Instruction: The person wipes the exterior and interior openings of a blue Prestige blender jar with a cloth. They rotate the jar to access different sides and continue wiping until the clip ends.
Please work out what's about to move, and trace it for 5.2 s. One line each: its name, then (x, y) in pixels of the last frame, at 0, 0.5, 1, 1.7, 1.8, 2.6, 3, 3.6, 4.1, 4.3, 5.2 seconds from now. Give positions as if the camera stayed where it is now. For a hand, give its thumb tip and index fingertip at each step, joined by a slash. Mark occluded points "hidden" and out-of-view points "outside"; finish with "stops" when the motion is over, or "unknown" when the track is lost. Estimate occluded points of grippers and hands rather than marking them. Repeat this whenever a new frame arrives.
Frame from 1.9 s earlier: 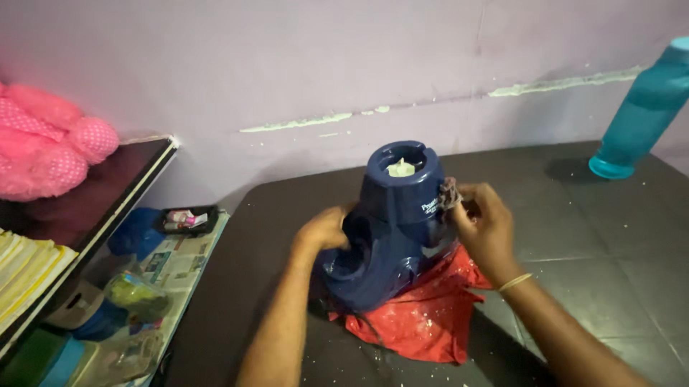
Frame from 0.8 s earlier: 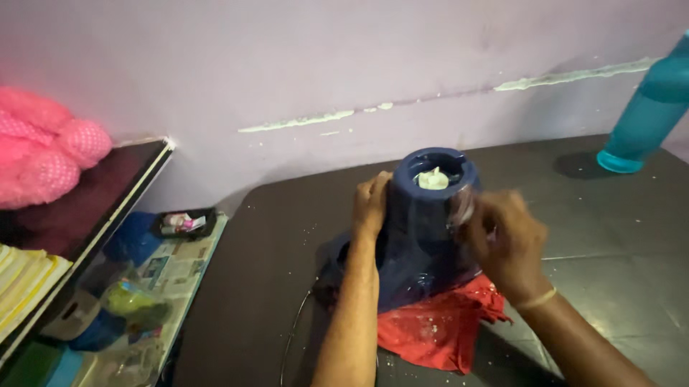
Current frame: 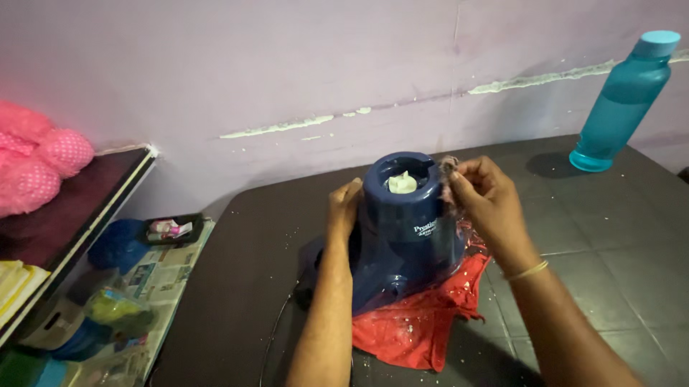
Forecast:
small checked wiping cloth: (449, 180) (446, 177) (399, 224) (420, 245) (418, 248) (388, 262) (402, 249) (457, 213) (400, 257) (383, 277) (409, 287)
right hand: (452, 181)/(452, 181) (451, 171)/(456, 167) (408, 225)/(408, 217) (433, 246)/(429, 242) (430, 247)/(429, 242) (388, 269)/(384, 257) (408, 255)/(406, 244) (456, 215)/(461, 212) (405, 271)/(405, 265) (392, 289)/(391, 280) (413, 297)/(413, 288)

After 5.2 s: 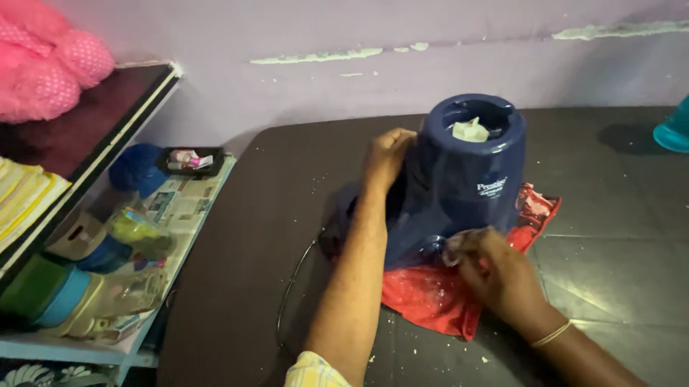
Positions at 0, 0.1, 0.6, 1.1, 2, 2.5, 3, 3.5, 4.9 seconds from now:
blue Prestige blender base: (449, 188) (452, 186) (454, 184) (451, 184) (450, 184) (452, 185) (448, 188) (450, 187) (426, 219)
small checked wiping cloth: (458, 247) (435, 247) (426, 263) (419, 276) (534, 224) (478, 276) (474, 192) (455, 235) (509, 151)
right hand: (459, 258)/(462, 250) (442, 264)/(438, 250) (442, 277)/(439, 268) (385, 298)/(393, 280) (562, 200)/(568, 188) (501, 278)/(498, 256) (493, 200)/(505, 181) (479, 229)/(484, 221) (411, 179)/(402, 132)

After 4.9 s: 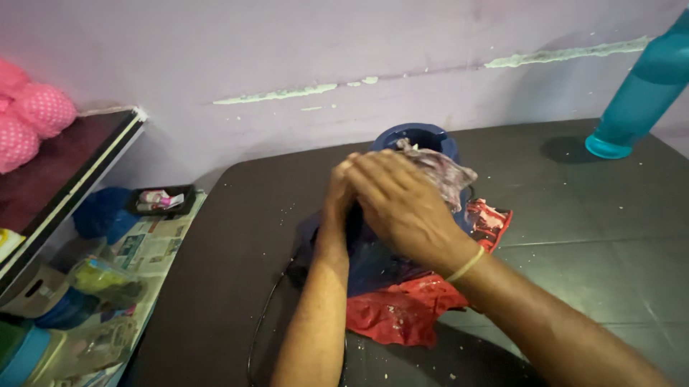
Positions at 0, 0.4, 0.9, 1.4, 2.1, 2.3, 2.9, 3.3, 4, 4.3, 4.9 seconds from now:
blue Prestige blender base: (392, 242) (409, 204) (409, 207) (406, 210) (411, 208) (411, 206) (411, 211) (409, 223) (394, 213) (394, 208) (397, 208)
small checked wiping cloth: (441, 174) (422, 134) (421, 150) (395, 163) (426, 152) (442, 142) (412, 175) (416, 190) (423, 217) (459, 199) (486, 196)
left hand: (366, 163)/(373, 164) (369, 154)/(378, 157) (373, 156)/(379, 157) (375, 155)/(381, 158) (369, 155)/(366, 164) (370, 155)/(373, 158) (374, 158)/(381, 159) (375, 158)/(377, 161) (363, 162)/(366, 159) (362, 150)/(372, 154) (365, 146)/(375, 151)
right hand: (363, 205)/(349, 163) (432, 136)/(423, 119) (415, 154)/(412, 126) (396, 168)/(403, 158) (399, 130)/(396, 124) (406, 113)/(400, 119) (426, 177)/(413, 161) (370, 169)/(358, 152) (416, 241)/(435, 198) (479, 197)/(488, 163) (494, 195)/(493, 165)

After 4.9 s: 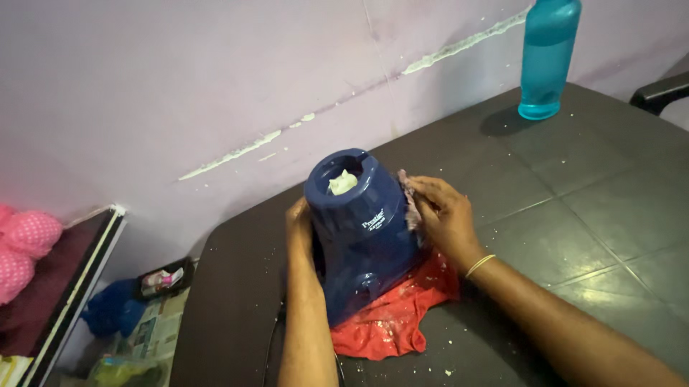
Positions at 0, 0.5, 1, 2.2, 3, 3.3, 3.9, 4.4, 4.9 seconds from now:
small checked wiping cloth: (410, 204) (399, 222) (404, 219) (392, 221) (385, 229) (389, 213) (370, 253) (401, 254) (405, 259)
right hand: (417, 201)/(404, 176) (408, 199)/(412, 196) (406, 202)/(410, 206) (408, 207)/(409, 213) (407, 209)/(405, 215) (409, 198)/(405, 205) (391, 237)/(394, 238) (400, 209)/(401, 210) (405, 214)/(406, 200)

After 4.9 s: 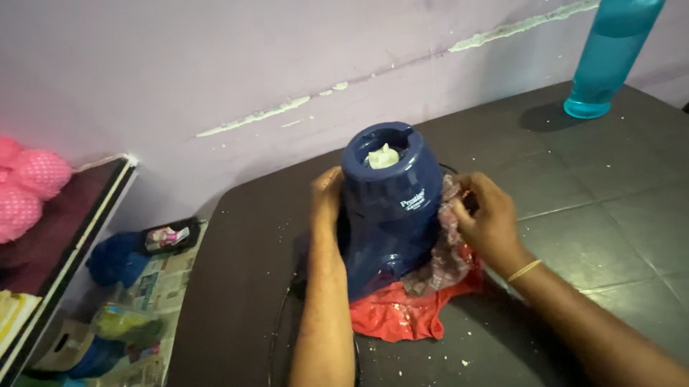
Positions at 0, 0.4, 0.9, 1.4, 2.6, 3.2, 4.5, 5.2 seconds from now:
blue Prestige blender base: (383, 213) (388, 211) (392, 213) (402, 204) (396, 212) (394, 208) (394, 210) (377, 217)
small checked wiping cloth: (445, 245) (428, 272) (402, 251) (429, 267) (392, 180) (401, 229) (440, 199) (453, 197)
left hand: (342, 169)/(354, 173) (346, 170)/(357, 174) (346, 170)/(354, 170) (347, 167)/(353, 165) (352, 170)/(358, 168) (348, 166)/(357, 173) (423, 174)/(428, 157) (394, 164)/(395, 156)
right hand: (452, 199)/(457, 184) (449, 285)/(444, 259) (419, 236)/(432, 222) (438, 259)/(443, 249) (393, 242)/(386, 214) (401, 247)/(402, 244) (438, 222)/(438, 209) (451, 199)/(450, 196)

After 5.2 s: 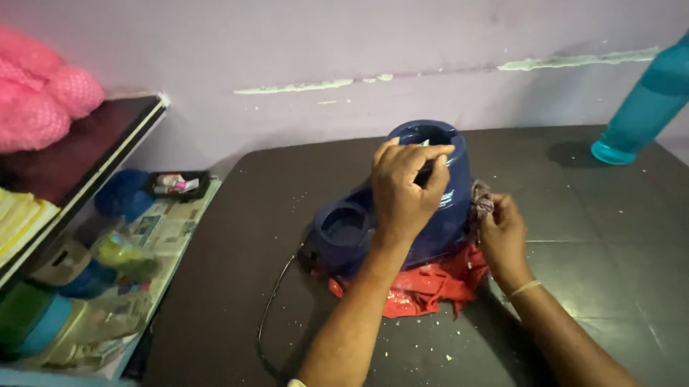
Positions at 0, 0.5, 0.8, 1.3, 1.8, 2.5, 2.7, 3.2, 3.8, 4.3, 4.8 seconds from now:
blue Prestige blender base: (413, 209) (416, 212) (423, 212) (421, 216) (420, 216) (424, 214) (425, 212) (430, 213) (429, 211) (429, 211) (421, 213)
small checked wiping cloth: (480, 206) (487, 210) (473, 216) (479, 212) (481, 198) (432, 253) (440, 264) (484, 234) (481, 260) (502, 203) (490, 223)
left hand: (443, 159)/(447, 151) (432, 158)/(442, 150) (424, 162)/(439, 154) (421, 159)/(441, 152) (439, 160)/(456, 147) (439, 163)/(456, 155) (439, 164)/(452, 155) (433, 167)/(450, 155) (435, 165)/(450, 156) (435, 163)/(450, 155) (431, 161)/(444, 143)
right hand: (479, 208)/(478, 205) (483, 205)/(482, 197) (485, 214)/(490, 209) (483, 217)/(484, 206) (486, 204)/(492, 191) (440, 264)/(444, 257) (447, 284)/(449, 274) (485, 244)/(490, 235) (485, 266)/(477, 252) (493, 226)/(501, 209) (489, 217)/(496, 198)

